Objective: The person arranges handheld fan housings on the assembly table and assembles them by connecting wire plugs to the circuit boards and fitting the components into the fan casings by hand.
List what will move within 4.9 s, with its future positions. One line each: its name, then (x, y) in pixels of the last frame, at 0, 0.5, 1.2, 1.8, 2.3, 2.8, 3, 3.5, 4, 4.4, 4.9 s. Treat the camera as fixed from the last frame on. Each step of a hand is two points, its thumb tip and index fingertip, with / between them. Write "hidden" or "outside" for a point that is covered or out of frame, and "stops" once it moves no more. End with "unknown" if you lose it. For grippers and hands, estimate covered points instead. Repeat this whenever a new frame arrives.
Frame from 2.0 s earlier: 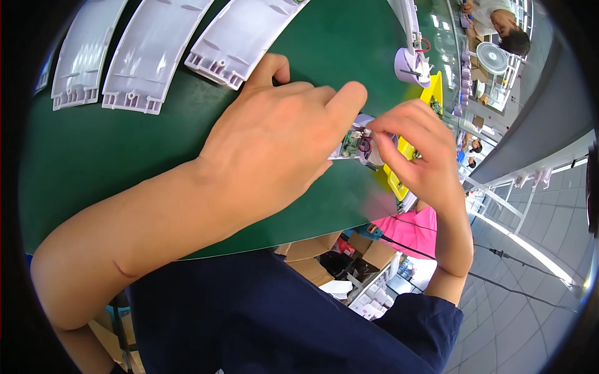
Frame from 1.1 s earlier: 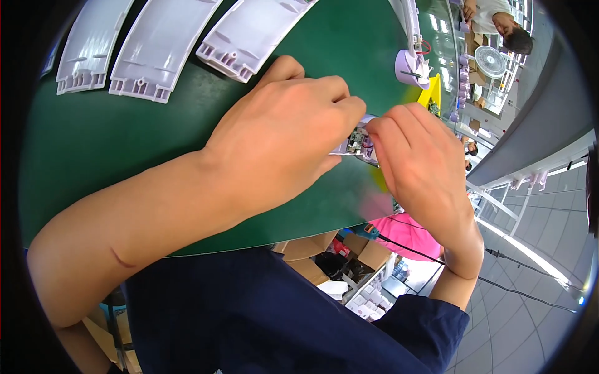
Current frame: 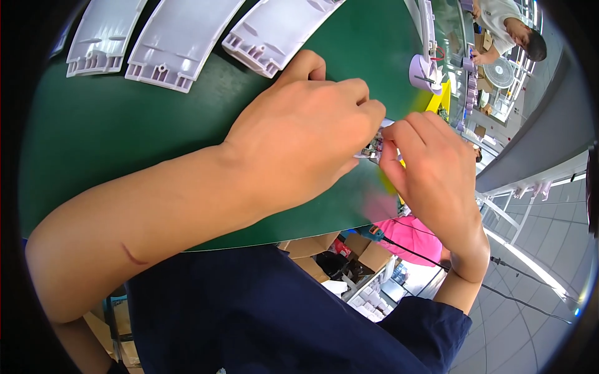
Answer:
left hand: (338, 152)/(363, 120) (340, 152)/(361, 125) (333, 158)/(354, 129) (324, 154)/(350, 124) (324, 159)/(353, 128) (317, 160)/(349, 129) (320, 162)/(352, 130) (320, 161)/(352, 131) (320, 157)/(349, 130) (323, 156)/(349, 129) (326, 155)/(350, 125)
right hand: (389, 153)/(401, 147) (406, 155)/(402, 145) (396, 153)/(396, 145) (384, 145)/(386, 137) (384, 147)/(386, 141) (380, 152)/(384, 145) (380, 153)/(384, 145) (380, 153)/(384, 144) (377, 153)/(380, 143) stops

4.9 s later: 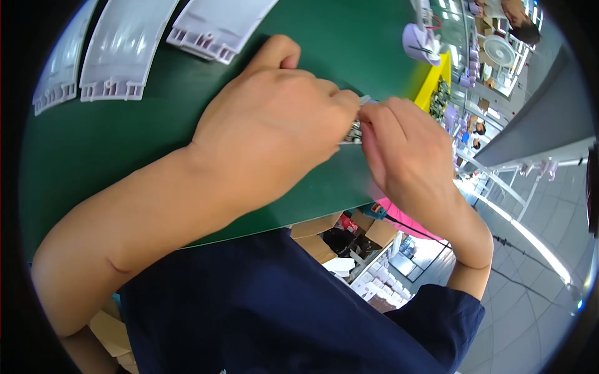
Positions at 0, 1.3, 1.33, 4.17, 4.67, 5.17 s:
lilac handheld fan housing: (354, 132) (343, 76) (342, 74) (415, 46) stops
lilac handheld fan housing: (423, 23) (391, 12) (392, 22) (404, 67) (408, 69) (425, 73)
left hand: (313, 140)/(335, 107) (287, 111)/(322, 59) (285, 108)/(320, 56) unknown
right hand: (365, 130)/(369, 119) (385, 30)/(392, 6) (387, 37)/(391, 14) (370, 67)/(401, 58) (372, 69)/(404, 61) (382, 81)/(420, 76)

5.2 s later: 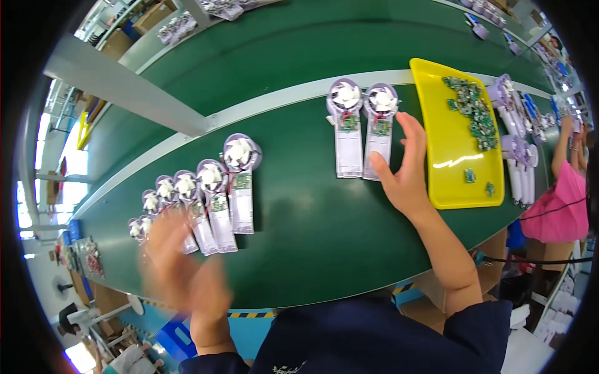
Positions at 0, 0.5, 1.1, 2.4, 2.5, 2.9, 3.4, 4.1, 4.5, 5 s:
lilac handheld fan housing: (241, 182) (278, 195) (305, 220) (292, 221) (291, 222) (293, 219) (296, 214) stops
left hand: (219, 268)/(195, 244) (297, 251)/(312, 233) (303, 227)/(291, 208) (285, 218)/(280, 212) (285, 219)/(281, 215) (297, 228)/(275, 203) (295, 231)/(280, 205) stops
right hand: (373, 156)/(400, 116) (379, 163)/(389, 132) (288, 194)/(288, 182) (297, 213)/(289, 206) (296, 214)/(288, 207) (303, 211)/(298, 207) (314, 199)/(299, 196) (313, 204)/(301, 198) (306, 197)/(297, 194) (304, 198)/(299, 193)

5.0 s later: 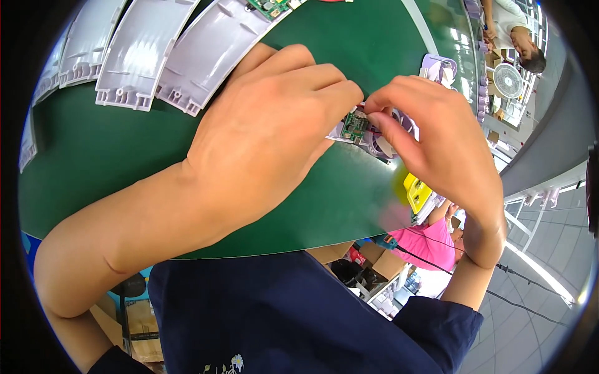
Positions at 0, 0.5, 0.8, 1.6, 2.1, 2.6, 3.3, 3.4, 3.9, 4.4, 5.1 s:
lilac handheld fan housing: (354, 126) (354, 125) (356, 124) (363, 126) (358, 125) (361, 136) (359, 131) (360, 128) (358, 126) (363, 128) (359, 133)
left hand: (311, 137)/(346, 100) (310, 136)/(346, 101) (309, 134)/(346, 99) (314, 132)/(364, 72) (318, 132)/(364, 75) (330, 128)/(343, 115) (318, 147)/(350, 99) (313, 143)/(348, 99) (316, 133)/(351, 95) (320, 131)/(348, 98) (324, 118)/(352, 70)
right hand: (380, 118)/(379, 107) (381, 114)/(379, 108) (380, 109)/(381, 104) (379, 113)/(375, 101) (383, 114)/(378, 104) (368, 132)/(370, 121) (381, 125)/(380, 117) (390, 124)/(388, 115) (391, 121)/(396, 116) (394, 123)/(398, 116) (393, 123)/(384, 111)

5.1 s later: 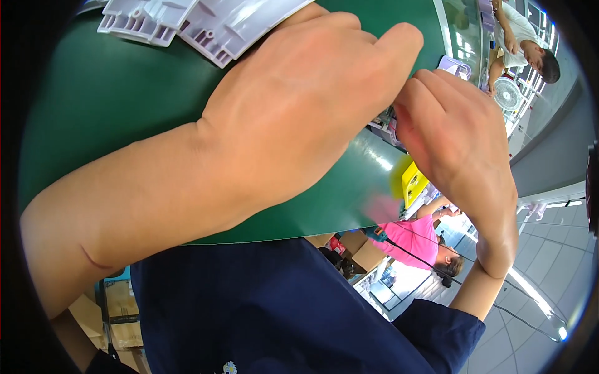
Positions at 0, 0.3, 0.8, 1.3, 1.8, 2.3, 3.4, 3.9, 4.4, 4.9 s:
lilac handheld fan housing: (455, 68) (455, 68) (455, 68) (455, 68) (455, 68) (410, 60) (454, 99) stops
lilac handheld fan housing: hidden hidden hidden hidden (468, 127) (444, 96) (450, 122) stops
lilac handheld fan housing: (384, 122) (383, 112) (389, 114) (387, 115) (414, 121) (417, 94) (453, 83) stops
lilac handheld fan housing: (239, 23) (239, 23) (239, 23) (239, 23) (239, 23) (239, 23) outside (293, 0) (333, 99) (349, 104)
left hand: (348, 101)/(390, 57) (339, 105)/(394, 55) (346, 107)/(405, 61) (337, 114)/(397, 68) (317, 115)/(360, 75) (327, 83)/(390, 41) outside (299, 22)/outside (344, 114)/(383, 96) (351, 135)/(407, 94)
right hand: (414, 117)/(411, 104) (407, 113)/(409, 102) (396, 112)/(393, 94) (397, 108)/(398, 109) (395, 106)/(404, 82) (394, 70)/(432, 69) (418, 113)/(438, 99) outside (379, 121)/(392, 109) (389, 131)/(404, 124)

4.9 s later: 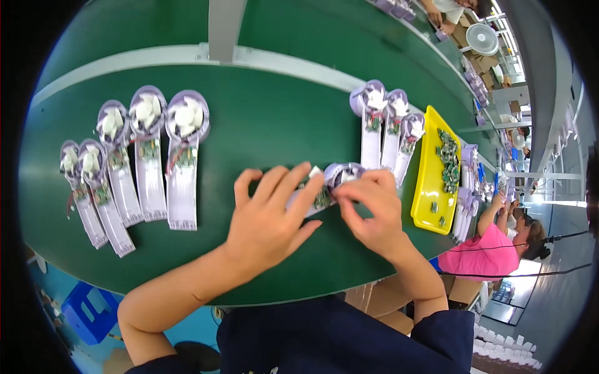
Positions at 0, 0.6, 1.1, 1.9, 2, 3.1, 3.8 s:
lilac handheld fan housing: (320, 194) (302, 193) (299, 189) (298, 199) (299, 204) (312, 212) (314, 208)
left hand: (311, 221)/(318, 181) (293, 209)/(293, 203) (282, 206)/(280, 166) (291, 196)/(282, 175) (290, 199)/(282, 180) (310, 207)/(296, 186) (309, 205)/(308, 202)
right hand: (341, 201)/(338, 194) (304, 210)/(306, 201) (307, 192)/(308, 185) (306, 217)/(309, 207) (305, 220)/(308, 210) (330, 209)/(333, 206) (340, 210)/(336, 199)

